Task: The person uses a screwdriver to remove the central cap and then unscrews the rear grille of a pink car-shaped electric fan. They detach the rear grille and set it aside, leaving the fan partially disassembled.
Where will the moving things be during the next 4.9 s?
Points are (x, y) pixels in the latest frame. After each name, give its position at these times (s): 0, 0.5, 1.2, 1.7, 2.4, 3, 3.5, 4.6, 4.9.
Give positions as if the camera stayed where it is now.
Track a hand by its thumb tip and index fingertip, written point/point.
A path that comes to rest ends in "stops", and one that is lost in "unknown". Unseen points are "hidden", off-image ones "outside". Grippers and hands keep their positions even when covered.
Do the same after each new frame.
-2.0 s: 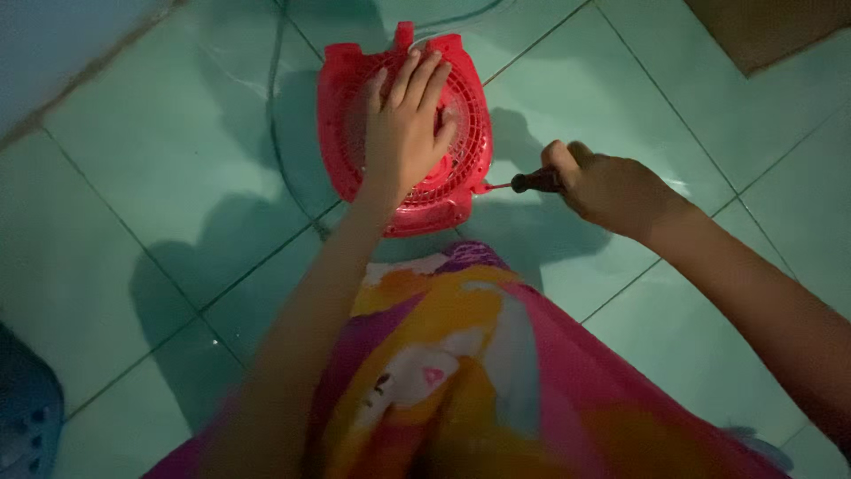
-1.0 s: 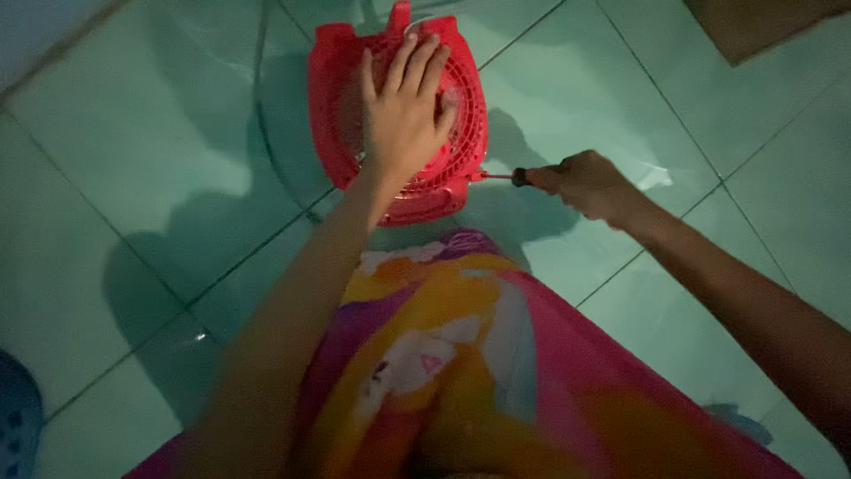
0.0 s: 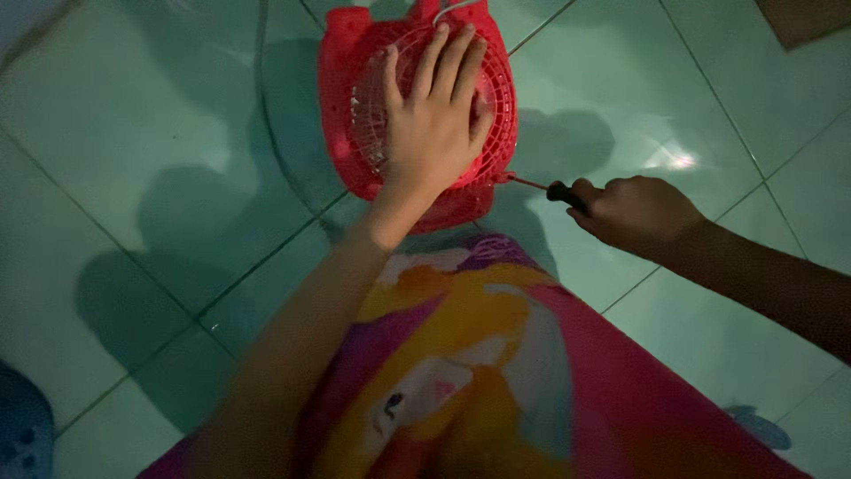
black and yellow screwdriver: (569, 197) (565, 188) (572, 191) (577, 179) (574, 181) (571, 182) (568, 170) (563, 171) (556, 170)
left hand: (483, 99)/(474, 43) (484, 96)/(473, 42) (484, 93)/(476, 36) (479, 94)/(470, 40) (476, 91)/(472, 43) (485, 85)/(486, 26) (483, 83)/(479, 36) (492, 84)/(503, 12) (485, 89)/(479, 29)
right hand: (576, 220)/(590, 196) (565, 202)/(588, 206) (571, 176)/(566, 209) (594, 201)/(602, 168) (568, 174)/(601, 202) (573, 206)/(588, 209) (545, 161)/(575, 133) (569, 183)/(574, 139) (538, 173)/(580, 144)

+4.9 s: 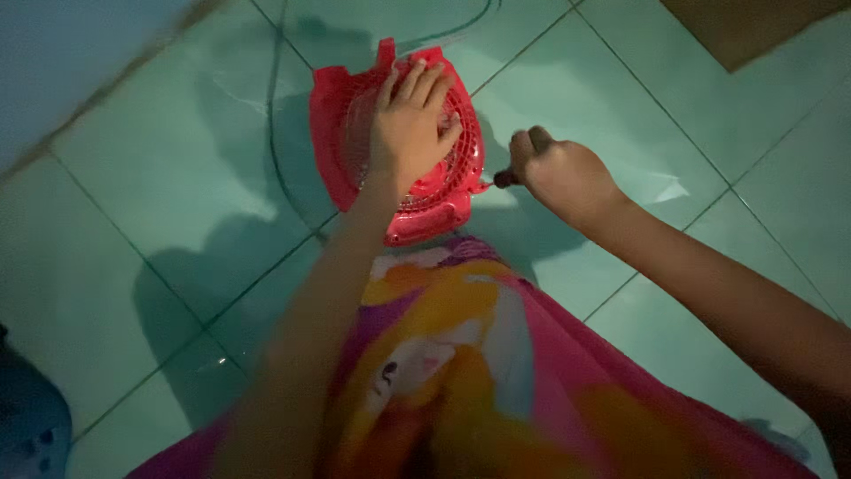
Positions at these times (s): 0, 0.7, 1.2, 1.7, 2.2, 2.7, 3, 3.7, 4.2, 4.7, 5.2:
left hand: (455, 116)/(446, 69) (458, 115)/(459, 55) (447, 108)/(452, 52) (447, 114)/(448, 58) (460, 115)/(462, 86) (456, 113)/(472, 65) (465, 143)/(450, 68) (479, 129)/(467, 46) (469, 138)/(453, 84) (467, 135)/(457, 88) (472, 146)/(484, 88)
right hand: (498, 179)/(531, 153) (515, 171)/(517, 159) (535, 182)/(526, 151) (503, 164)/(538, 168) (512, 182)/(522, 148) (515, 167)/(548, 149) (528, 153)/(551, 148) (511, 172)/(544, 161) (529, 195)/(529, 159) (507, 162)/(536, 150) (512, 174)/(570, 173)

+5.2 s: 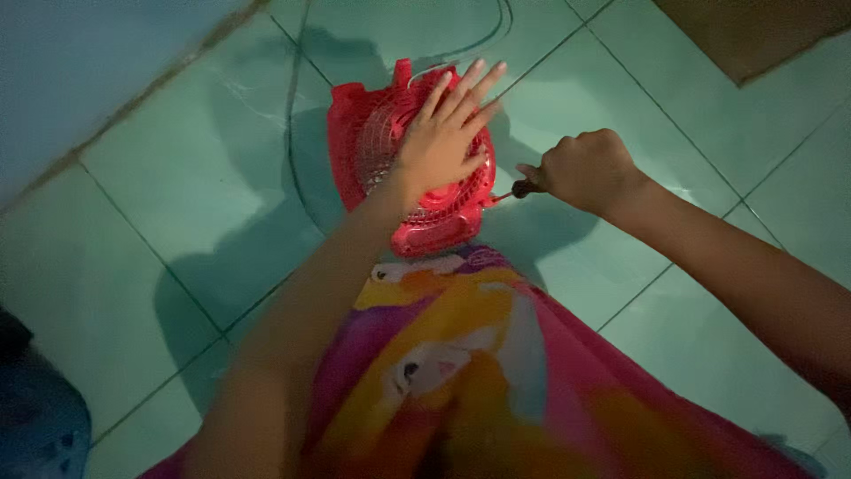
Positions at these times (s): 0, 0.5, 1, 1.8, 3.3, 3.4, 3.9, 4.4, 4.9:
pink electric fan: (411, 160) (407, 164) (406, 162) (404, 160) (418, 157) (425, 156) (418, 156) (426, 155) (427, 124)
black and yellow screwdriver: (531, 185) (531, 186) (532, 185) (537, 197) (554, 174) stops
left hand: (483, 157)/(495, 103) (481, 160)/(504, 97) (474, 156)/(478, 96) (474, 155)/(473, 117) (450, 162)/(422, 165) (404, 140)/(373, 145) (355, 173)/(345, 169) (366, 173)/(357, 157) (357, 152)/(351, 155)
right hand: (522, 183)/(578, 182) (525, 191)/(535, 162) (536, 186)/(537, 169) (534, 194)/(571, 197) (474, 221)/(481, 192) (480, 222)/(495, 168) (458, 215)/(493, 138) (468, 213)/(495, 140) (510, 161)/(500, 118)

